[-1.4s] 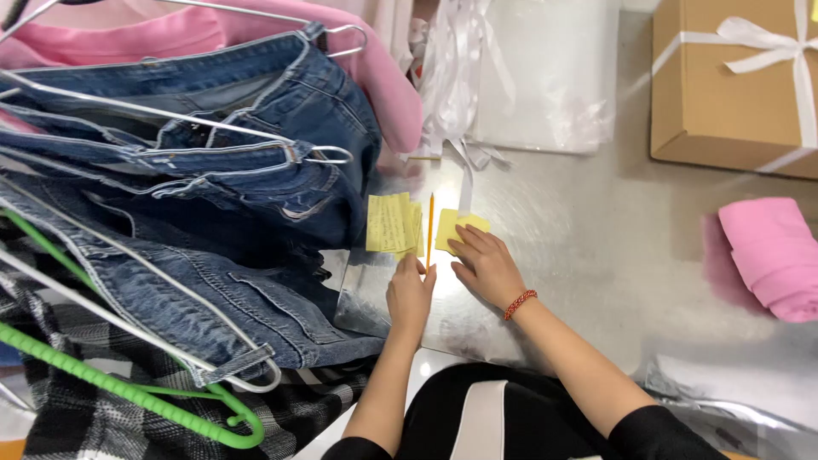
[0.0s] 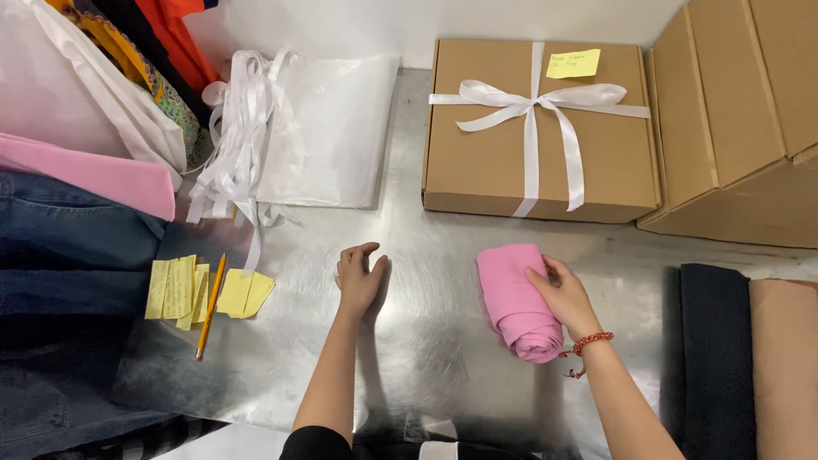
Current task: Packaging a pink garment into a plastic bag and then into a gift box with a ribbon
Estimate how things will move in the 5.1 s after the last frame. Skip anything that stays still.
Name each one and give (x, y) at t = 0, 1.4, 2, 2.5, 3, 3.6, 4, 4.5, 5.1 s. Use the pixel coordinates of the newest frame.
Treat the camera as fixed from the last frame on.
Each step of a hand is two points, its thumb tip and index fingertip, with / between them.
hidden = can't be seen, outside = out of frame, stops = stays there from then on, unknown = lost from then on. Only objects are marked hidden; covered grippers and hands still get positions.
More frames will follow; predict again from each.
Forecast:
rolled pink garment: (519, 302) (488, 303) (503, 305) stops
clear plastic zip bag: (327, 130) (326, 131) (364, 189) (382, 205) (384, 196) (413, 216) (420, 249) (507, 228) (497, 257)
left hand: (385, 258)/(378, 249) (356, 194)/(357, 192) (347, 254)/(342, 242) (349, 264)/(345, 261) (369, 250)/(380, 236) (385, 295)/(403, 279) (358, 340)/(355, 329) (365, 287)/(350, 265) (437, 359)/(446, 335)
right hand: (525, 270)/(540, 257) (481, 264)/(488, 244) (393, 236)/(406, 214) (434, 268)/(430, 223) (443, 276)/(436, 237) (398, 314)/(402, 268) (495, 358)/(490, 334) (548, 347)/(550, 328) (528, 364)/(523, 354)

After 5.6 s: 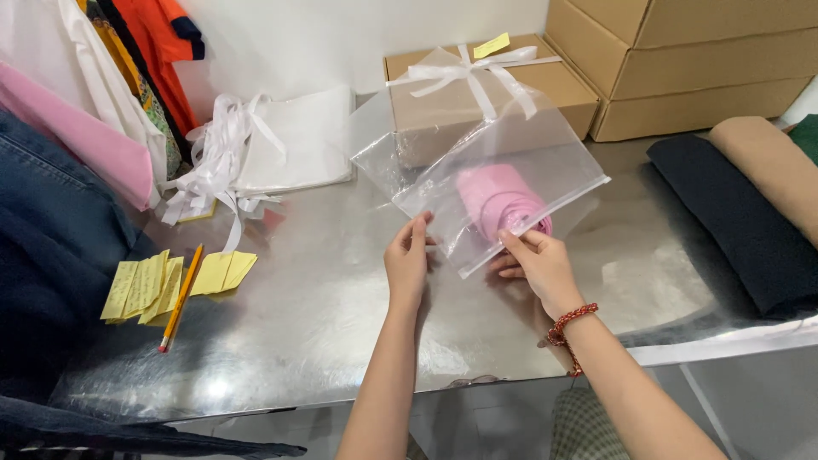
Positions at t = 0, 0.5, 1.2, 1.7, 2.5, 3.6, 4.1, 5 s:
clear plastic zip bag: (476, 164) (467, 146) (458, 150) (408, 203) (386, 215) (354, 211) (361, 198) (394, 196)
left hand: (421, 219)/(430, 215) (400, 201)/(406, 191) (395, 215)/(379, 199) (315, 304)/(320, 285) (510, 270)/(503, 258) (460, 213)/(452, 220) (380, 250)/(373, 266) (396, 278)/(393, 262)
right hand: (501, 234)/(498, 240) (505, 204)/(495, 225) (487, 217)/(480, 229) (531, 225)/(529, 244) (521, 257)/(502, 273) (480, 213)/(478, 227) (493, 199)/(494, 214) (476, 245)/(467, 254)

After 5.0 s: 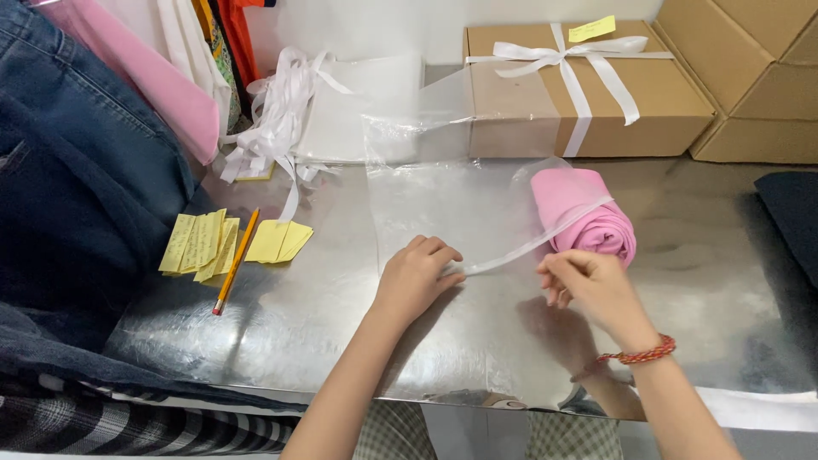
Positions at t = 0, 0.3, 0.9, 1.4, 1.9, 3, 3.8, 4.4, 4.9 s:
rolled pink garment: (583, 216) (583, 216) (583, 216) (583, 216) (583, 216) (583, 216) (583, 216) (566, 222) (664, 258)
clear plastic zip bag: (467, 192) (464, 188) (466, 185) (491, 182) (492, 220) (480, 227) (450, 224) (450, 211) (455, 204)
left hand: (455, 279)/(455, 263) (456, 269)/(457, 265) (439, 263)/(451, 262) (419, 256)/(448, 218) (438, 314)/(473, 279) (440, 321)/(490, 299) (426, 330)/(450, 278) (447, 290)/(459, 239) (473, 282)/(503, 229)
right hand: (551, 261)/(538, 269) (509, 282)/(498, 280) (474, 284)/(456, 276) (448, 244)/(457, 218) (451, 280)/(459, 246) (424, 245)/(430, 204) (644, 200)/(638, 209) (556, 226)/(578, 210) (700, 285)/(681, 243)

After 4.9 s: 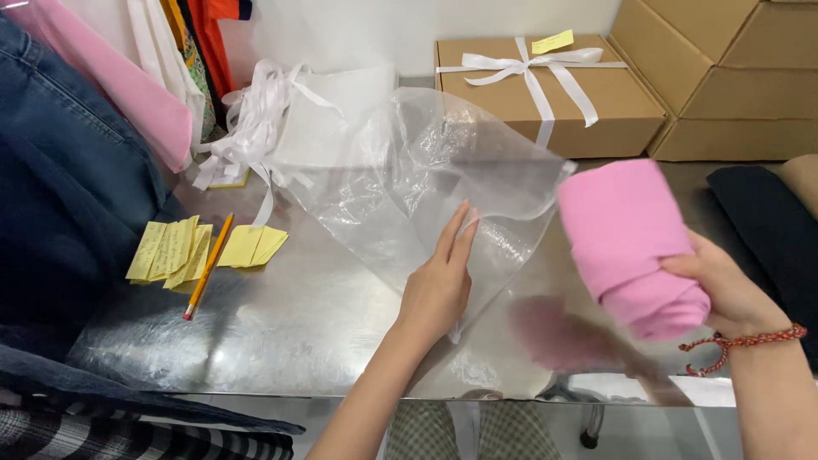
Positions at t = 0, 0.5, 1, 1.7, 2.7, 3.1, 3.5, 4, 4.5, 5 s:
rolled pink garment: (630, 247) (488, 230) (358, 156) (330, 176) (343, 181) stops
clear plastic zip bag: (428, 198) (452, 219) (419, 250) (416, 263) (412, 266) (398, 269) (399, 261) (396, 258) (387, 252) (380, 251)
left hand: (448, 274)/(475, 220) (478, 323)/(529, 261) (447, 363)/(497, 306) (357, 215)/(341, 190) (364, 318)/(344, 283) (401, 442)/(404, 419) (389, 407)/(390, 403) (381, 375)/(389, 378) (341, 363)/(347, 365) (329, 356)/(337, 360)
right hand: (663, 269)/(644, 231) (500, 226)/(483, 224) (354, 164)/(361, 166) (453, 352)/(432, 303) (453, 226)/(457, 202) (440, 377)/(415, 362) (388, 412)/(390, 396) (414, 383)/(435, 365) (492, 302)/(495, 305) (491, 304)/(482, 309)

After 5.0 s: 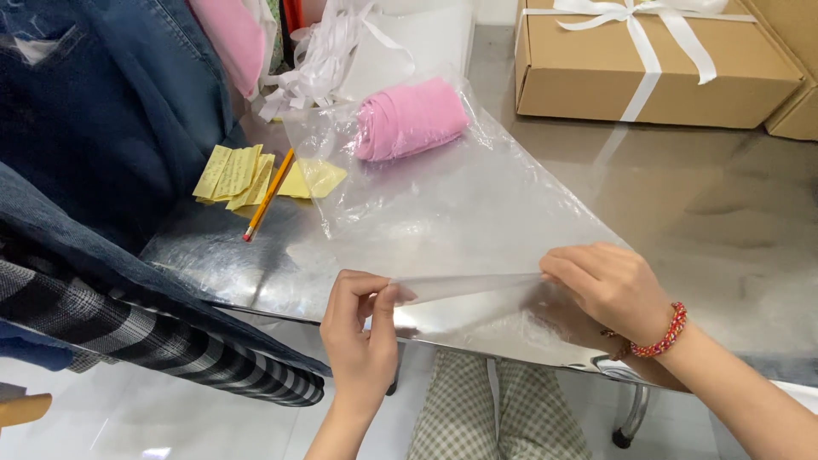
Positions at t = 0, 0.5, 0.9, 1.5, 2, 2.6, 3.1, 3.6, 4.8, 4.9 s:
rolled pink garment: (409, 119) (409, 119) (409, 119) (385, 93) (375, 38) (502, 156) (515, 183) (512, 208) stops
clear plastic zip bag: (441, 198) (439, 192) (452, 240) (418, 159) (380, 31) (501, 162) (501, 217) (498, 229) (494, 239) (494, 240)
left hand: (388, 285)/(394, 292) (361, 292)/(364, 296) (302, 233)/(287, 227) (259, 107)/(268, 119) outside/(216, 14) (352, 145)/(351, 160) (366, 234)/(359, 266) (372, 185)/(362, 216) (382, 170)/(380, 179) (378, 166)/(365, 154)
right hand: (560, 265)/(549, 269) (647, 240)/(634, 243) (547, 163)/(550, 160) (513, 53)/(519, 66) outside (653, 184)/(648, 196) (615, 224)/(617, 269) (634, 207)/(626, 238) (596, 182)/(608, 198) (612, 177)/(626, 176)

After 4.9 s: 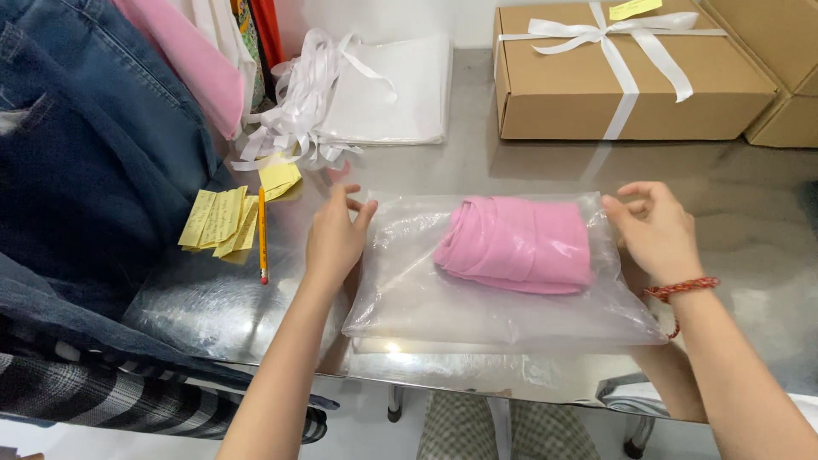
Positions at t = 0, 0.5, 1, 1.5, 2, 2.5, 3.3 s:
left hand: (371, 204)/(356, 191) (480, 290)/(450, 225) (482, 289)/(441, 223) (487, 292)/(443, 226) (489, 290)/(445, 228) (484, 295)/(443, 226) (381, 297)/(354, 262)
right hand: (606, 200)/(620, 199) (515, 288)/(527, 219) (511, 286)/(525, 218) (507, 278)/(519, 218) (516, 259)/(529, 213) (531, 260)/(559, 209) (647, 279)/(641, 257)

